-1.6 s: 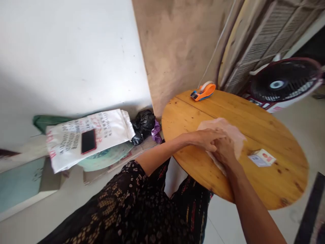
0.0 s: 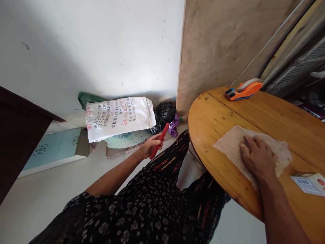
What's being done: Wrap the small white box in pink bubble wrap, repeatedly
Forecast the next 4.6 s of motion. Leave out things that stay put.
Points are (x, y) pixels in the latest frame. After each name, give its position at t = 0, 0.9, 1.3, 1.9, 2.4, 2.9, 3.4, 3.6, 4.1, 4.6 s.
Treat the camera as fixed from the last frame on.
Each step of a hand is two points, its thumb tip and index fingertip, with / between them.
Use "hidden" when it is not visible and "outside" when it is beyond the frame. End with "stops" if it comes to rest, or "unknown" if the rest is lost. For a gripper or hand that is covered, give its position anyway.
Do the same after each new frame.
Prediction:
smartphone in red case: (159, 141) (159, 178) (176, 171) (207, 168) (204, 168) (198, 167) (197, 167) (184, 161) (165, 152) (172, 157)
left hand: (161, 142)/(165, 135) (158, 175)/(166, 175) (172, 158)/(185, 167) (193, 154)/(209, 160) (194, 162)/(212, 166) (188, 161)/(203, 162) (186, 161)/(201, 162) (177, 156)/(188, 156) (161, 148)/(169, 148) (167, 158)/(178, 156)

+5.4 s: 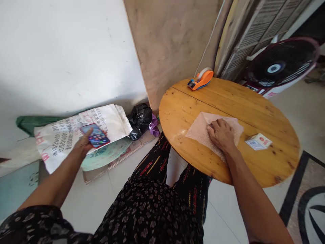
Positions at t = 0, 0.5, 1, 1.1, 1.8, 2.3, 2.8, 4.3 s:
small white box: (258, 142) (258, 142) (258, 142) (258, 142) (258, 142) (258, 142) (258, 142) (229, 122)
right hand: (210, 127)/(210, 122) (210, 127)/(211, 122) (210, 127)/(211, 122) (211, 127)/(211, 121) (218, 127)/(216, 121) (225, 128)/(222, 122) (226, 126)/(224, 120) (225, 129)/(228, 118)

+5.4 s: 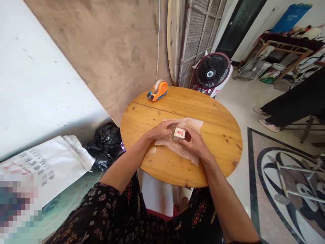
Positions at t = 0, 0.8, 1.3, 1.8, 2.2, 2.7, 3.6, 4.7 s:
pink bubble wrap sheet: (180, 142) (178, 136) (176, 132) (180, 131) (185, 136) (184, 136) (184, 137) (182, 135)
left hand: (171, 134)/(182, 124) (175, 135)/(182, 130) (178, 130)/(182, 131) unknown
right hand: (181, 140)/(179, 130) (181, 152)/(179, 133) (185, 137)/(182, 138) (180, 130)/(184, 134) (186, 128)/(188, 135) (183, 135)/(187, 138) (183, 135)/(184, 137) (180, 136)/(178, 135)

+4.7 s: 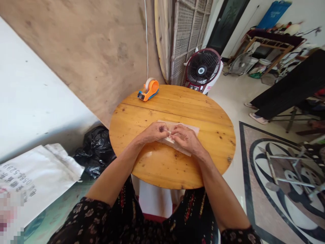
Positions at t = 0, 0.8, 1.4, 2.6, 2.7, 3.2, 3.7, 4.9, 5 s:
left hand: (169, 134)/(165, 134) (169, 134)/(165, 134) (162, 133)/(156, 136) (162, 134)/(159, 128) (161, 133)/(157, 123) (163, 134)/(160, 136) (163, 134)/(160, 137) (167, 133)/(166, 136) (166, 132)/(165, 135)

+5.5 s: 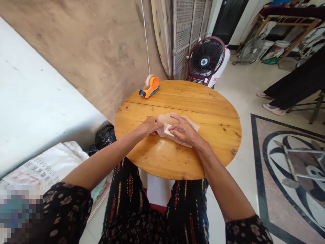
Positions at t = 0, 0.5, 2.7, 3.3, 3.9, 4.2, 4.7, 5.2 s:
pink bubble wrap sheet: (174, 129) (175, 129) (178, 129) (179, 133) (180, 132) (182, 133) stops
left hand: (164, 126)/(163, 127) (168, 123)/(167, 124) (168, 130)/(169, 134) (170, 131)/(171, 133) (173, 137)/(173, 137) (173, 137)/(177, 135) (174, 138)/(178, 137) (173, 137)/(176, 138)
right hand: (172, 131)/(168, 132) (171, 131)/(169, 133) (172, 131)/(171, 124) (182, 129)/(179, 127) (186, 131)/(186, 127) (189, 132)/(190, 127) (196, 135)/(197, 135) unknown

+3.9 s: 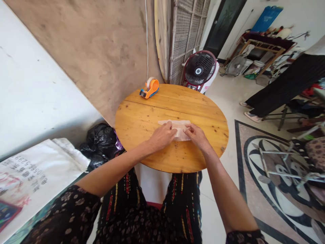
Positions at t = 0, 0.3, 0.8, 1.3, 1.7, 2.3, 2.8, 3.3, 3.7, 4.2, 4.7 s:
pink bubble wrap sheet: (179, 131) (181, 131) (183, 132) (182, 132) (182, 132) (180, 131) (176, 131) (175, 126) (175, 127) (175, 125) (174, 130)
left hand: (174, 134)/(173, 135) (174, 134)/(177, 133) (175, 135)/(177, 135) (174, 134)/(176, 135) (176, 135)/(177, 135) (176, 135)/(176, 135) (173, 133)/(179, 126) (171, 133)/(177, 121) (169, 136)/(175, 123) (172, 131)/(172, 123) (170, 120)/(173, 116)
right hand: (184, 130)/(184, 127) (188, 131)/(188, 126) (193, 134)/(193, 134) unknown

